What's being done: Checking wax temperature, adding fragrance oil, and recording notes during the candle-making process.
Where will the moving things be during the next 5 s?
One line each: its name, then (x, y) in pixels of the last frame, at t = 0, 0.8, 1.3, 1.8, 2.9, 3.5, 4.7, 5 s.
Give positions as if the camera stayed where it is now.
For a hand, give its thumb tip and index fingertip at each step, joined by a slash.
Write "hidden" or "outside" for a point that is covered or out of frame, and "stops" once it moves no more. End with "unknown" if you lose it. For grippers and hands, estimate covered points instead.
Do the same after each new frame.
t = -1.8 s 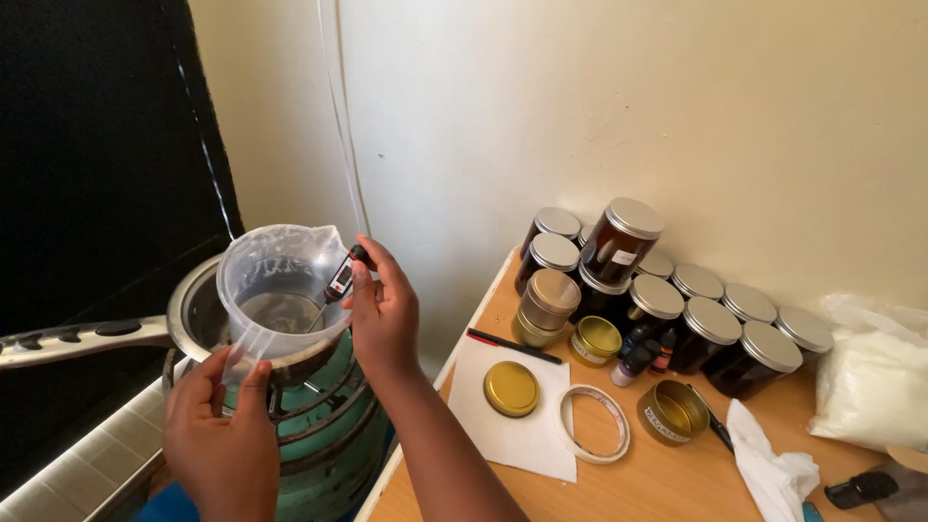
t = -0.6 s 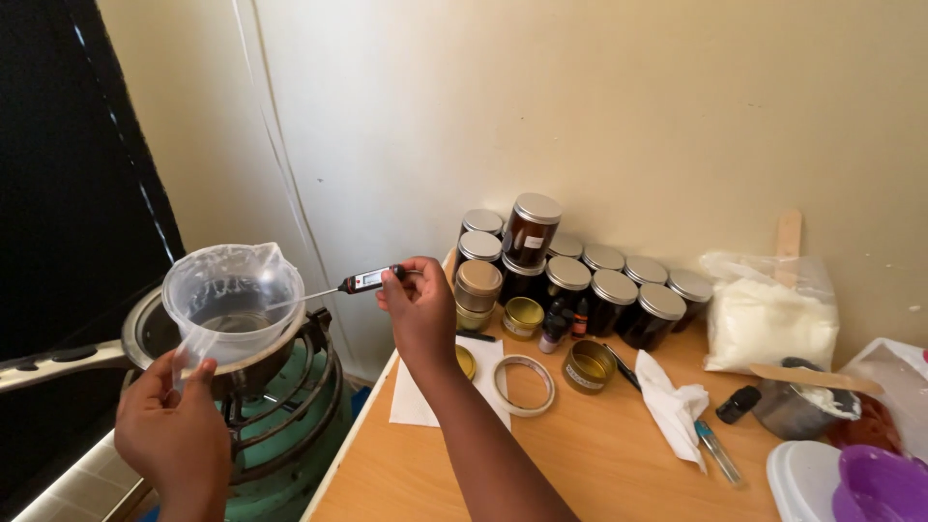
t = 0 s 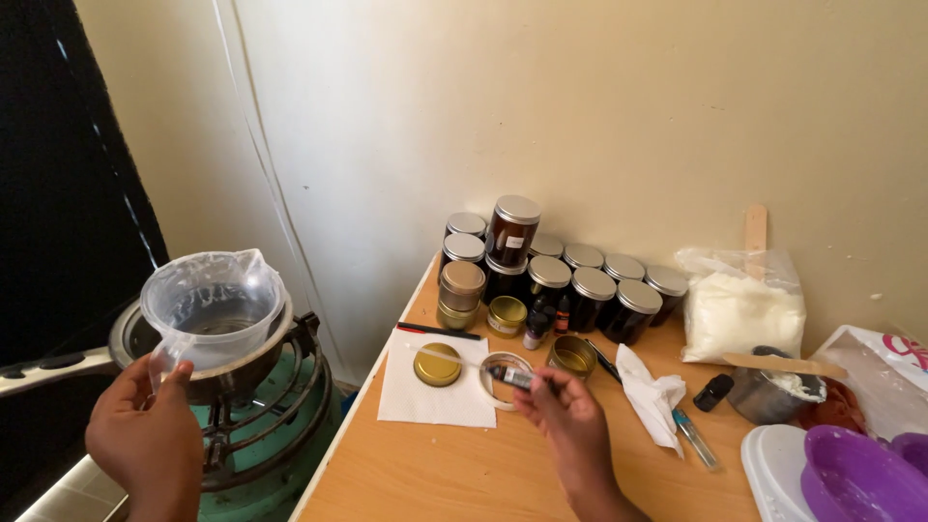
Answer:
clear plastic measuring jug: (213, 309) (204, 310) (202, 307) (186, 297) (203, 273) (317, 194) (544, 323) (553, 339)
digital probe thermometer: (509, 376) (468, 408) stops
crumpled white tissue: (651, 396) (672, 385) (621, 359) (592, 412) (539, 428) (559, 430) (579, 473) (582, 483)
left hand: (185, 365)/(161, 353) (181, 367)/(149, 356) (166, 355)/(152, 353) (156, 346)/(149, 344) (156, 297)/(144, 296) (272, 209)/(262, 207) (501, 348)/(498, 329) (510, 363)/(503, 347)
right hand: (538, 388)/(533, 376) (595, 369)/(610, 349) (641, 374)/(642, 377) (611, 383)/(608, 374) (559, 416)/(569, 380) (585, 407)/(569, 390) (597, 499)/(595, 481) (607, 477)/(595, 472)

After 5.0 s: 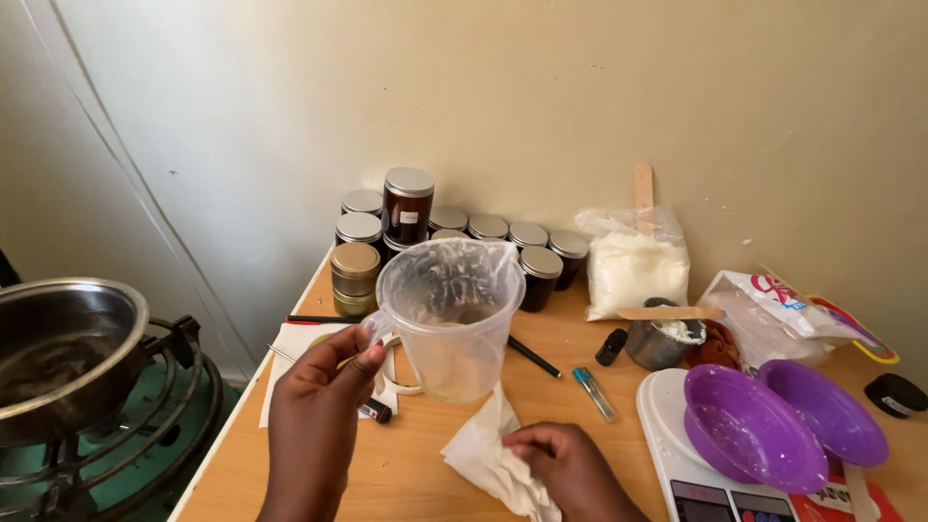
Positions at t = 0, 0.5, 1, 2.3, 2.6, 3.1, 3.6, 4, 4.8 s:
clear plastic measuring jug: (451, 316) (511, 364) (513, 400) (502, 389) (491, 393) (488, 397) (498, 403) stops
crumpled white tissue: (492, 455) (511, 459) (509, 471) (494, 464) (485, 468) (485, 473) (464, 459) stops
left hand: (381, 349)/(378, 331) (436, 384)/(438, 362) (433, 399)/(435, 375) (428, 382)/(426, 354) (417, 381)/(423, 361) (410, 380)/(416, 359) (367, 345)/(369, 329) (367, 349)/(370, 337) (406, 383)/(414, 373)
right hand: (512, 447)/(501, 444) (565, 412)/(553, 400) (591, 393)/(577, 392) (547, 405)/(535, 387) (526, 428)/(520, 412) (527, 420)/(518, 408) (562, 400)/(565, 388) (562, 354)/(566, 341) (477, 291)/(472, 282)

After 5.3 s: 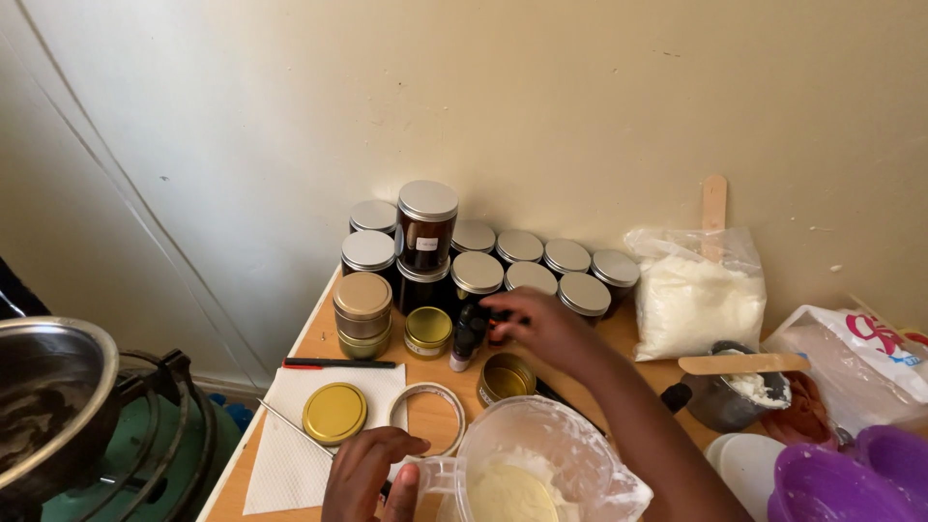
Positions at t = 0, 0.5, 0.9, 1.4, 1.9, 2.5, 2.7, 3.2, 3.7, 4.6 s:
dark fragrance oil bottle with green label: (676, 396) (676, 396) (664, 414) (662, 409) (691, 412) (561, 472) (506, 481) (459, 460) (481, 441) (507, 478)
small black bottle cap: (658, 409) (658, 409) (656, 416) (654, 411) (636, 419) (591, 437) (541, 444) (504, 426) (529, 412) (553, 435)
left hand: (410, 463)/(426, 448) (396, 473)/(418, 448) (366, 470)/(384, 437) (364, 475)/(388, 441) (382, 486)/(388, 449) (554, 515)/(553, 445) (473, 512)/(502, 450) (415, 440)/(463, 450) (463, 455)/(462, 410) (503, 511)/(473, 465)
right hand: (500, 328)/(482, 303) (675, 377)/(678, 383) (665, 393)/(684, 368) (667, 393)/(680, 386) (687, 385)/(700, 407) (589, 417)/(601, 465) (541, 427)/(559, 468) (538, 477)/(517, 440) (546, 452)/(545, 413) (567, 443)/(550, 414)

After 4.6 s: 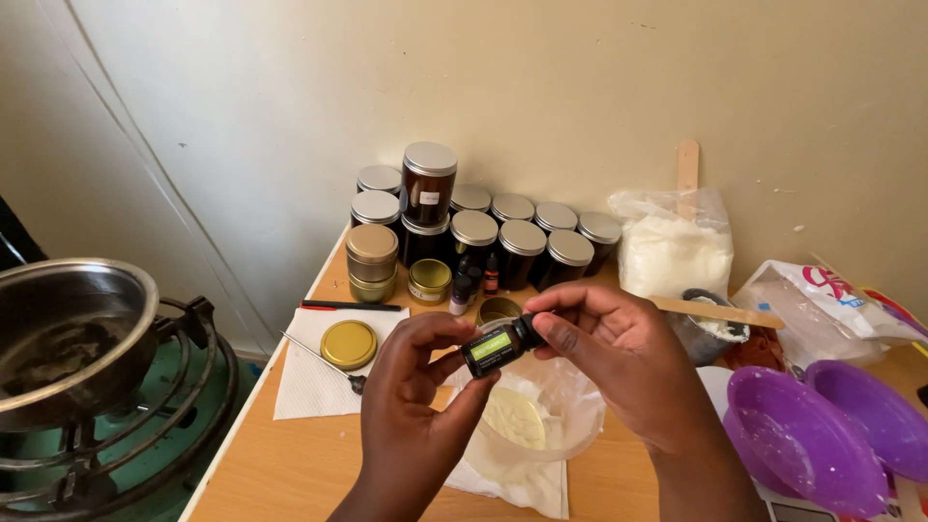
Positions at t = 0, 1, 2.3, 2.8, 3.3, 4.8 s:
small black bottle cap: (532, 331) (559, 310) (560, 313) (557, 314) (557, 315) (530, 326)
left hand: (490, 373)/(466, 333) (480, 357)/(458, 314) (489, 365)/(479, 318) (492, 364)/(479, 320) (493, 363)/(478, 321) (481, 362)/(464, 340)
right hand: (541, 323)/(528, 307) (567, 319)/(560, 291) (571, 320)/(563, 286) (568, 320)/(561, 290) (569, 321)/(560, 292) (537, 341)/(531, 280)

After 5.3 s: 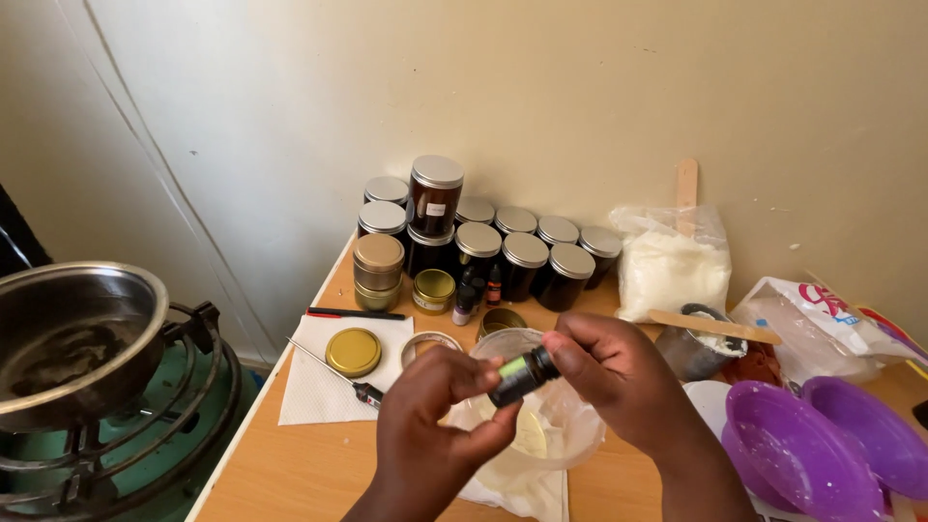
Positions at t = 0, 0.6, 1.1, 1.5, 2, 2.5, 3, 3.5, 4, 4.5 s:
clear plastic measuring jug: (539, 425) (539, 425) (539, 425) (528, 402) (526, 412) (539, 406) (525, 379) (535, 399) (528, 393) (525, 390)
dark fragrance oil bottle with green label: (515, 378) (538, 375) (549, 296) (535, 309) (557, 308) stops
small black bottle cap: (545, 362) (561, 363) (561, 334) (561, 315) (561, 295) stops
left hand: (516, 402)/(484, 396) (512, 412)/(506, 375) (446, 349)/(445, 333) (455, 354)/(466, 366) (456, 346)/(429, 398) (446, 334)/(433, 385) (432, 311)/(435, 364) (446, 328)/(431, 375) (432, 321)/(421, 373) (439, 323)/(417, 374)
right hand: (547, 340)/(573, 374) (555, 339)/(572, 386) (556, 290)/(592, 297) (534, 290)/(563, 302) (603, 286)/(588, 316) (624, 350)/(611, 378) (622, 399)/(614, 389) (677, 350)/(652, 351) (671, 350)/(646, 351) (669, 348)/(642, 347)

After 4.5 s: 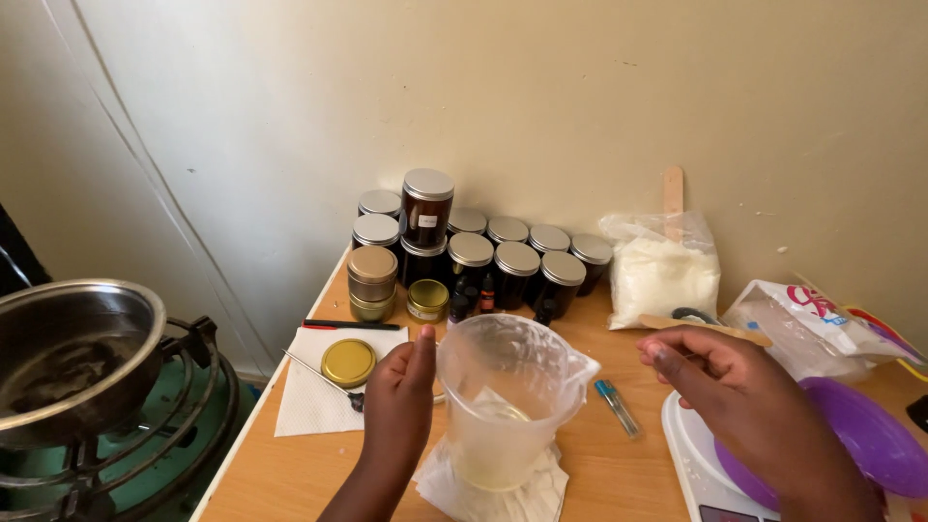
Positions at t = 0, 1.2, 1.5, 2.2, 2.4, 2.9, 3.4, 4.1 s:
clear plastic measuring jug: (508, 394) (529, 407) (542, 415) (520, 391) (511, 379) (487, 359) (421, 340) (394, 331)
crumpled white tissue: (493, 489) (493, 489) (493, 489) (493, 489) (493, 489) (493, 489) (467, 463) (579, 334)
left hand: (428, 331)/(407, 383) (445, 342)/(430, 389) (470, 355)/(446, 400) (433, 345)/(424, 389) (438, 345)/(426, 389) (400, 325)/(398, 377) (331, 308)/(322, 370) (294, 298)/(326, 338)
right hand: (651, 350)/(626, 351) (652, 348)/(632, 363) (648, 348)/(627, 358) (650, 347)/(631, 358) (647, 347)/(621, 352) (622, 366)/(614, 375) (490, 473)/(506, 468) (621, 364)/(593, 339)

